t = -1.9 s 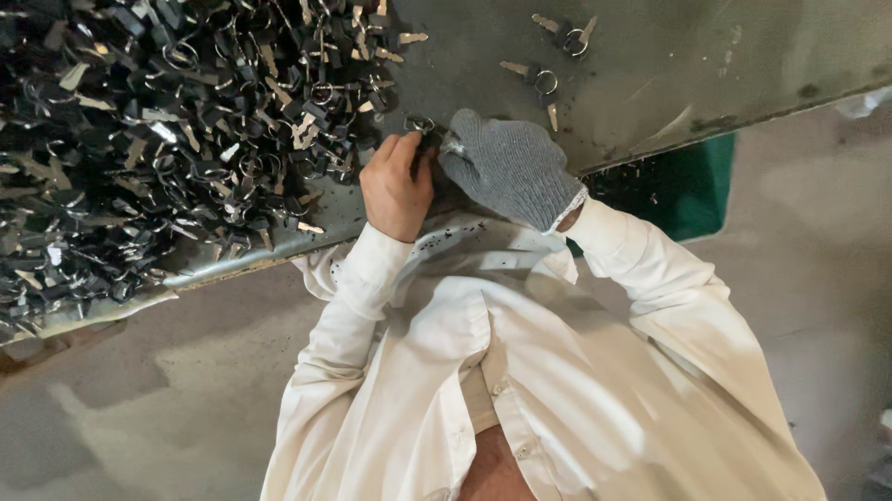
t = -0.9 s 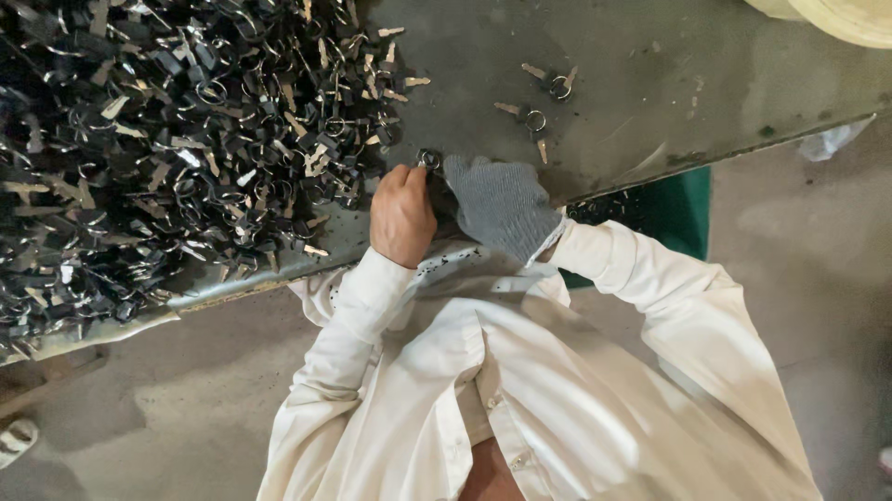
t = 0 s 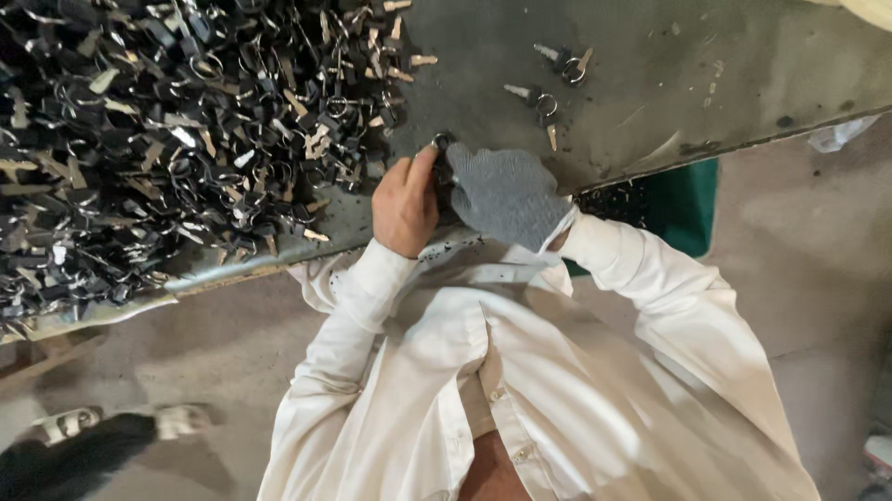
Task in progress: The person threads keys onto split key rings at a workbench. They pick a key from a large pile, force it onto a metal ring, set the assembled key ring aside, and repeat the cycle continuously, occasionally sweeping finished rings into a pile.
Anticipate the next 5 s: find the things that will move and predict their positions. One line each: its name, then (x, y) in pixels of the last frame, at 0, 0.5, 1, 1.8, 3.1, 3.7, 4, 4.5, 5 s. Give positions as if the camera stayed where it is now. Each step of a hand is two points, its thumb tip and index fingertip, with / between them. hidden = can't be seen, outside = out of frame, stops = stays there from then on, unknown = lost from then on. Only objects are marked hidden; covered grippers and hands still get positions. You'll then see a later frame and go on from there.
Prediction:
small wrapped-handle blade tool: hidden (466, 174) (474, 170) (480, 163) (463, 131) (480, 130) (461, 123) (454, 158) (454, 160)
black-headed key pair on ring: (442, 149) (449, 156) (440, 151) (478, 122) (537, 108) stops
black-headed key pair on ring: hidden hidden hidden (381, 114) (446, 159) (455, 167) (443, 151) (434, 138) (440, 142)
left hand: (422, 183)/(432, 147) (437, 176)/(444, 146) (442, 174)/(433, 139) (406, 138)/(402, 104) (436, 181)/(448, 155) (452, 182)/(446, 169) (436, 167)/(437, 150) (423, 163)/(419, 151) (419, 165)/(420, 145)
right hand: (451, 189)/(460, 163) (452, 189)/(466, 159) (460, 189)/(478, 156) (489, 163)/(485, 143) (457, 141)/(470, 118) (465, 155)/(478, 118) (452, 143)/(470, 112) (447, 168)/(460, 150) (462, 169)/(468, 149)

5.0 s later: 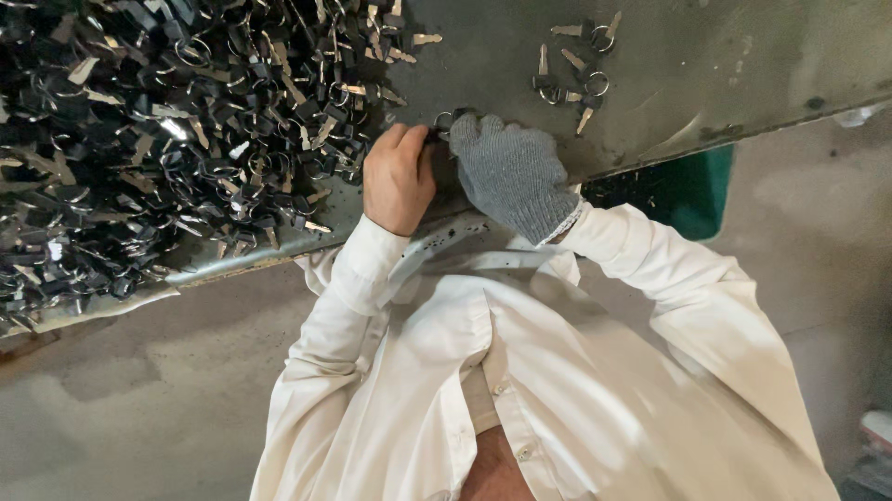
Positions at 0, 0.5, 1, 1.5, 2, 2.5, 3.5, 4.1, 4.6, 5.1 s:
small wrapped-handle blade tool: (460, 146) (461, 148) (445, 145) (463, 154) (463, 165) (477, 152) (479, 142) (476, 134) (470, 137) (456, 138)
black-headed key pair on ring: (445, 125) (441, 131) (437, 131) (443, 138) (443, 125) (439, 124) (459, 121) (440, 151) (450, 129) (442, 127)
left hand: (423, 150)/(424, 130) (426, 159)/(425, 139) (419, 171)/(427, 149) (437, 152)/(437, 118) (439, 158)/(437, 132) (438, 159)/(435, 137) (448, 137)/(448, 122) (436, 161)/(428, 145) (436, 155)/(430, 140) (426, 164)/(426, 142)
right hand: (468, 155)/(474, 133) (459, 158)/(477, 137) (451, 157)/(462, 134) (456, 173)/(467, 140) (470, 180)/(479, 151) (467, 170)/(486, 146) (469, 160)/(479, 128) (464, 161)/(479, 113) (469, 153)/(486, 126) (452, 149)/(469, 128)

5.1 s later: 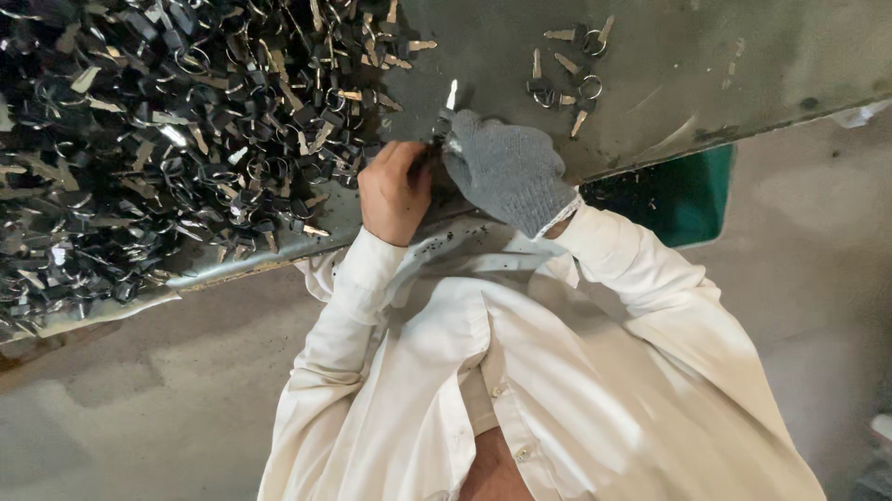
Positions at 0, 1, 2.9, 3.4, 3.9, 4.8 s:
small wrapped-handle blade tool: (453, 143) (468, 152) hidden outside outside outside
small heap of ringed keys: hidden hidden outside (591, 30) (577, 26) (567, 55)
left hand: (424, 169)/(423, 148) (442, 148)/(443, 119) outside (580, 157)/(577, 16) outside (418, 130)/(389, 87)

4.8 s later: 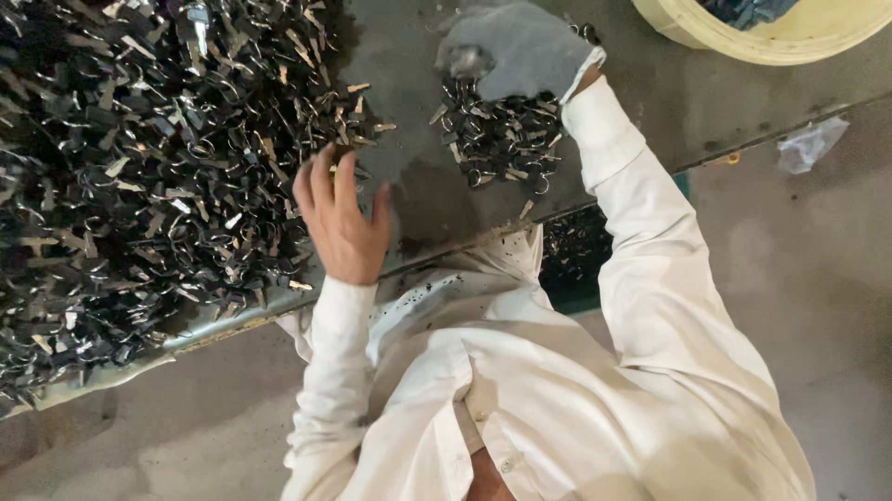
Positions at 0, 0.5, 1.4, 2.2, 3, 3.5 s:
small wrapped-handle blade tool: (466, 61) (468, 87) (473, 131) (427, 210) stops
black-headed key pair on ring: hidden hidden (321, 206) (411, 194) stops
small heap of ringed keys: (505, 125) (521, 111) (555, 83) (544, 123) stops
left hand: (385, 191)/(357, 156) (372, 231)/(350, 206) (339, 229)/(338, 199) (395, 219)/(389, 201) (398, 220)/(397, 205) (398, 221)/(394, 207)

